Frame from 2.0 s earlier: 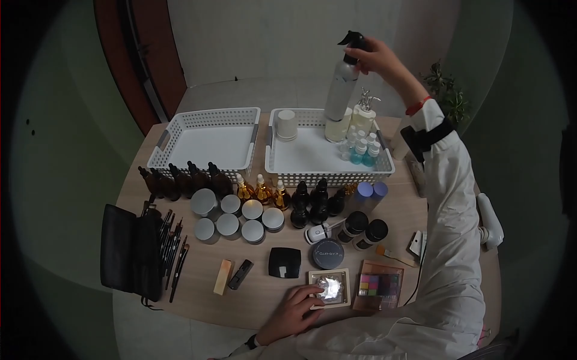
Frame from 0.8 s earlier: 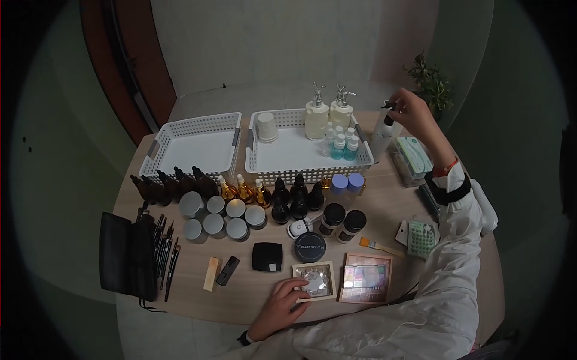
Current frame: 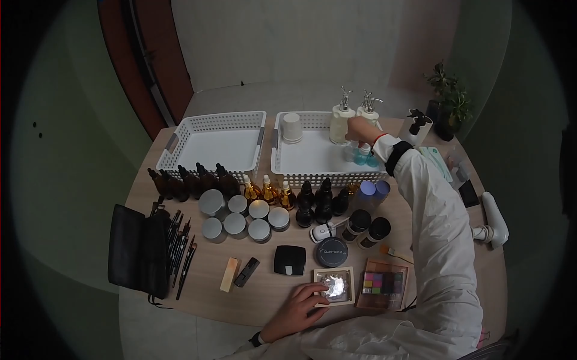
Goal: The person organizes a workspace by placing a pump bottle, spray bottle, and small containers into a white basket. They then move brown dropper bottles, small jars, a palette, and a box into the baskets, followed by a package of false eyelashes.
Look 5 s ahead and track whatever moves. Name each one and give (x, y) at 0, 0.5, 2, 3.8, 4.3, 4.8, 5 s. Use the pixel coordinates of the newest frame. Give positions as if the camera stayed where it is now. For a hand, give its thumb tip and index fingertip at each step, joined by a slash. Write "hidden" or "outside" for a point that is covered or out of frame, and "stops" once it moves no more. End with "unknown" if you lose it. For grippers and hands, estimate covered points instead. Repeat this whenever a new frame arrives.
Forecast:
slim clear mini spray bottle: (349, 151) (340, 152) (307, 131) stops
slim clear mini spray bottle: (348, 142) (344, 144) (306, 119) stops
small bottle of blue liquid: hidden hidden hidden (353, 145) (353, 145) (318, 132) (314, 128)
right hand: (349, 137)/(353, 135) (342, 133)/(342, 130) (321, 105)/(318, 97) (355, 148)/(354, 134) (356, 144)/(354, 132) (322, 125)/(319, 119) (316, 119)/(313, 116)

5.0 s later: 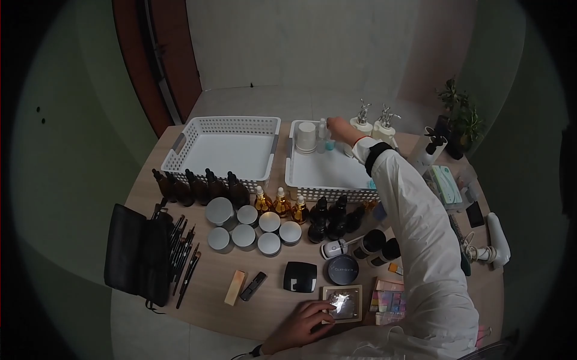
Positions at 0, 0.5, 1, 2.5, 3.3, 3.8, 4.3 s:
small bottle of blue liquid: hidden hidden (380, 162) (339, 147) stops
small bottle of blue liquid: (387, 174) (387, 174) (387, 174) (387, 174) (332, 149) stops
right hand: (332, 131)/(329, 127) (350, 132)/(349, 129) (381, 160)/(384, 152) (387, 163)/(380, 150) (335, 148)/(331, 138) (333, 149)/(327, 137) (337, 139)/(332, 128)

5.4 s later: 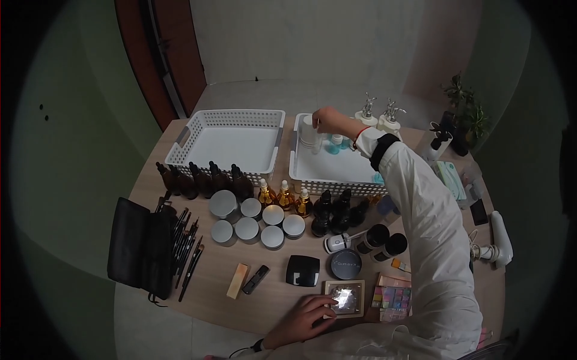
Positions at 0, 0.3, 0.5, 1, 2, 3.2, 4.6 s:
stack of white paper cups: (308, 130) (308, 130) (308, 130) (308, 130) (308, 130) (319, 154) (321, 154)
slim clear mini spray bottle: (317, 143) (301, 142) (291, 144) stops
right hand: (321, 131)/(317, 127) (302, 133)/(299, 126) (308, 111)/(305, 104) (326, 119)/(322, 116) (313, 118)/(305, 110) (303, 147)/(292, 136) (340, 141)/(333, 127)

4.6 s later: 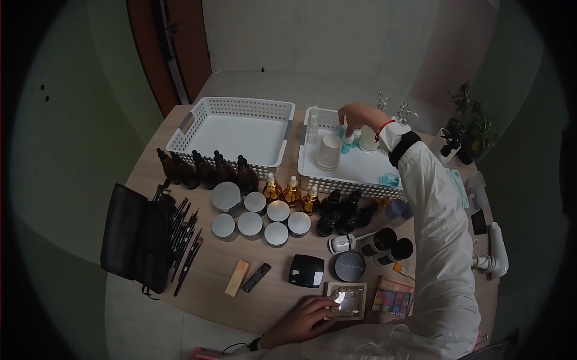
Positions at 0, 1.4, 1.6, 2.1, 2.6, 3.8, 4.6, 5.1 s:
small bottle of blue liquid: (389, 181) (389, 181) (389, 181) (389, 181) (389, 181) (380, 169) (352, 139) (351, 141)
small bottle of blue liquid: (355, 139) (355, 139) (355, 139) (353, 138) (348, 129) stops
small bottle of blue liquid: (346, 142) (325, 124) stops
right hand: (351, 139)/(345, 124) (348, 123)/(342, 112) (340, 120)/(335, 109) (360, 136)/(354, 121) (353, 126)/(349, 116) (381, 179)/(386, 167) (355, 135)/(352, 129) (355, 142)/(352, 130)

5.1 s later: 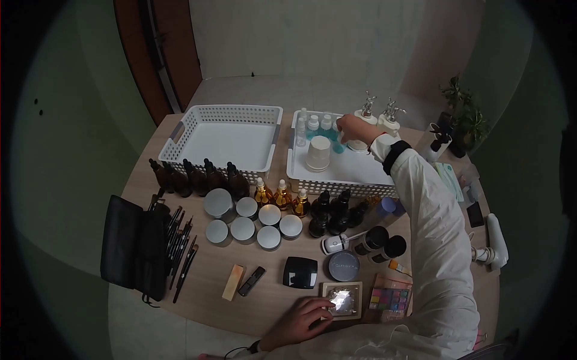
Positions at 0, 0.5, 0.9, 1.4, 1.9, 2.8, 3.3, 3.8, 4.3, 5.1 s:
stack of white paper cups: (318, 153) (318, 153) (318, 153) (318, 153) (318, 153) (318, 153) (318, 153) (337, 149) (325, 156) (309, 147)
small bottle of blue liquid: (340, 141) (336, 133) (324, 132) (315, 131) stops
right hand: (344, 142)/(341, 131) (339, 127)/(337, 116) (324, 139)/(321, 127) (316, 136)/(313, 122) (327, 133)/(317, 119) (336, 141)/(311, 126) (316, 136)/(317, 125) (337, 149)/(334, 132) (329, 155)/(324, 138) (404, 125)/(396, 97)

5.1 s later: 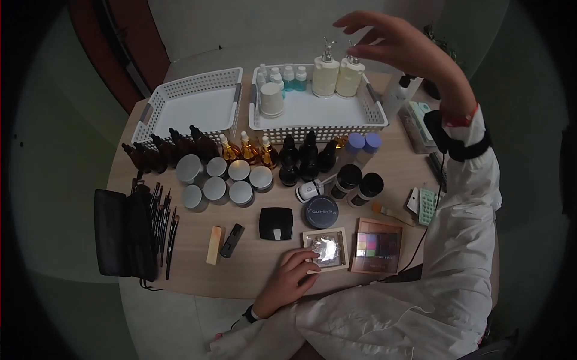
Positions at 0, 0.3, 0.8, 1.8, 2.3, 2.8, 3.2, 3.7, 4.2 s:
spray bottle with black trigger: (397, 97) (397, 97) (397, 97) (396, 99) (405, 83) (360, 85) stops
right hand: (350, 51)/(338, 26) (456, 193)/(463, 152) (469, 173)/(474, 163) (401, 90)/(416, 78) (403, 75)/(415, 65) (356, 81)/(367, 67) (356, 80)/(370, 68) (382, 91)/(392, 72) (431, 219)/(437, 204)

